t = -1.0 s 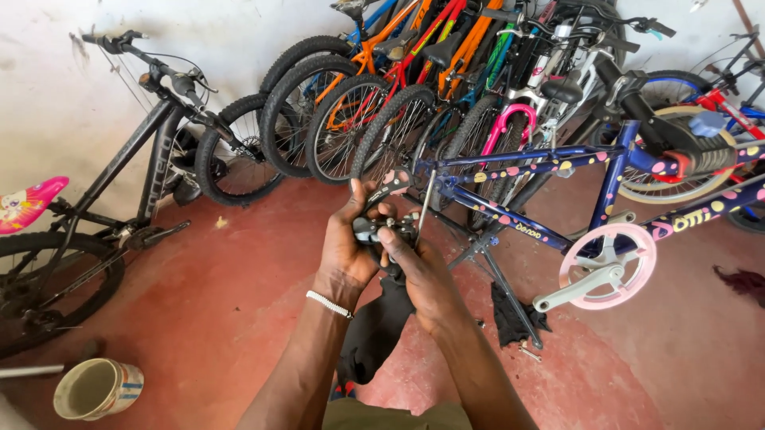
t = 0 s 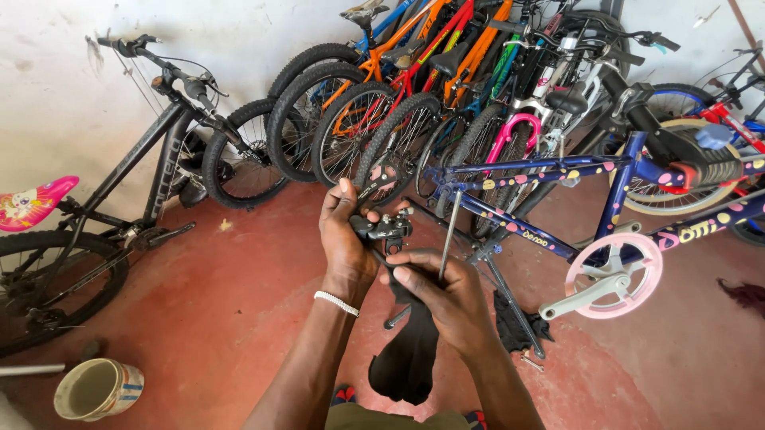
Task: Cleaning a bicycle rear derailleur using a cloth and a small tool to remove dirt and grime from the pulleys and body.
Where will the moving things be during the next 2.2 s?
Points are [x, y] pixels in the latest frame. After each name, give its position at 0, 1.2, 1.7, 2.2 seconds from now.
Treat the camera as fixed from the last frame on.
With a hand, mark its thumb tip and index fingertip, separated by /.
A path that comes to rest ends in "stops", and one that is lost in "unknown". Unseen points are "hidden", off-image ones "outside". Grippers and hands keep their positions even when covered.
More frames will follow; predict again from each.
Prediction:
black rear derailleur: [382, 225] [354, 215] [359, 223] [388, 231]
black cloth: [406, 346] [408, 312] [397, 317] [387, 299]
thin metal tool: [449, 235] [505, 218] [441, 214] [449, 222]
left hand: [345, 181]/[351, 197] [317, 175]/[328, 187] [323, 190]/[336, 200] [357, 189]/[367, 200]
right hand: [400, 273]/[388, 260] [485, 237]/[486, 238] [396, 237]/[401, 225] [421, 233]/[417, 247]

